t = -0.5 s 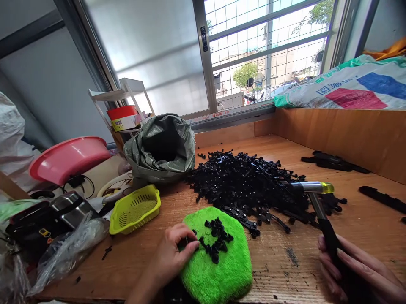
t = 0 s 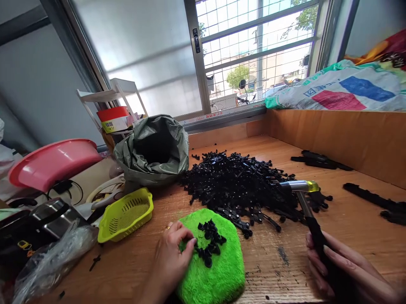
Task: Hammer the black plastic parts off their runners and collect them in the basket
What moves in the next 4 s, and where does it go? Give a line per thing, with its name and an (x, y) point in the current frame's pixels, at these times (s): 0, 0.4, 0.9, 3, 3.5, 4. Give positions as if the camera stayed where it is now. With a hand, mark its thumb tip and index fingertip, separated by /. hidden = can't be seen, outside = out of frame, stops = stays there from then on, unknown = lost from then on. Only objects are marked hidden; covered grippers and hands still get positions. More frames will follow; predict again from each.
yellow-tipped hammer with black handle: hidden (313, 228) (316, 228) hidden hidden (218, 221)
black plastic runner with round parts: (183, 246) hidden hidden (175, 236) (175, 234) (178, 232)
left hand: (192, 238)/(192, 245) (195, 238)/(195, 241) (202, 251)/(201, 249) (181, 227)/(182, 225) (180, 226)/(177, 222) (179, 227)/(180, 221)

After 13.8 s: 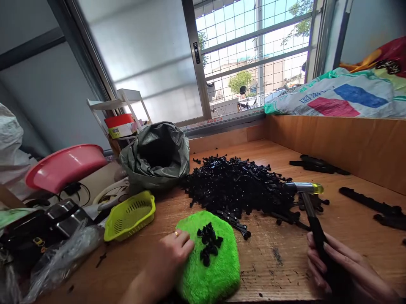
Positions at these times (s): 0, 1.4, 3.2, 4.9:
black plastic runner with round parts: hidden hidden (164, 228) (177, 242)
left hand: (184, 245)/(187, 254) (188, 245)/(196, 239) (159, 246)/(161, 224) (179, 234)/(176, 232)

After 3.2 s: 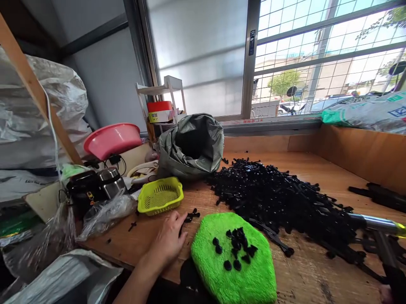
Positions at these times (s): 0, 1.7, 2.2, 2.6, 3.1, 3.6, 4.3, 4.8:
yellow-tipped hammer with black handle: hidden hidden hidden hidden (242, 243) (245, 246) (242, 245) (265, 243)
black plastic runner with round parts: (190, 217) (207, 236) (208, 235) (207, 235) (205, 237) (207, 235) (207, 237) (211, 233)
left hand: (184, 233)/(188, 213) (212, 230)/(206, 226) (215, 230)/(209, 227) (215, 230)/(206, 226) (214, 230)/(207, 225) (213, 229)/(207, 224) (215, 229)/(206, 226) (211, 236)/(205, 222)

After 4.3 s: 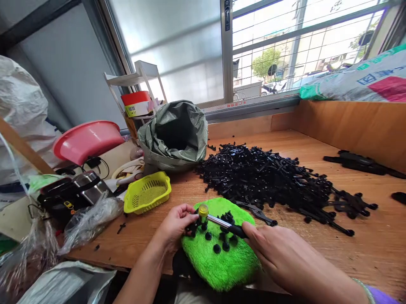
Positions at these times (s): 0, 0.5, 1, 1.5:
yellow-tipped hammer with black handle: (230, 227) (249, 222) (244, 230) (240, 232)
right hand: (252, 240)/(250, 248) (275, 237)/(257, 224) (272, 249)/(254, 232) (267, 253)/(257, 250)

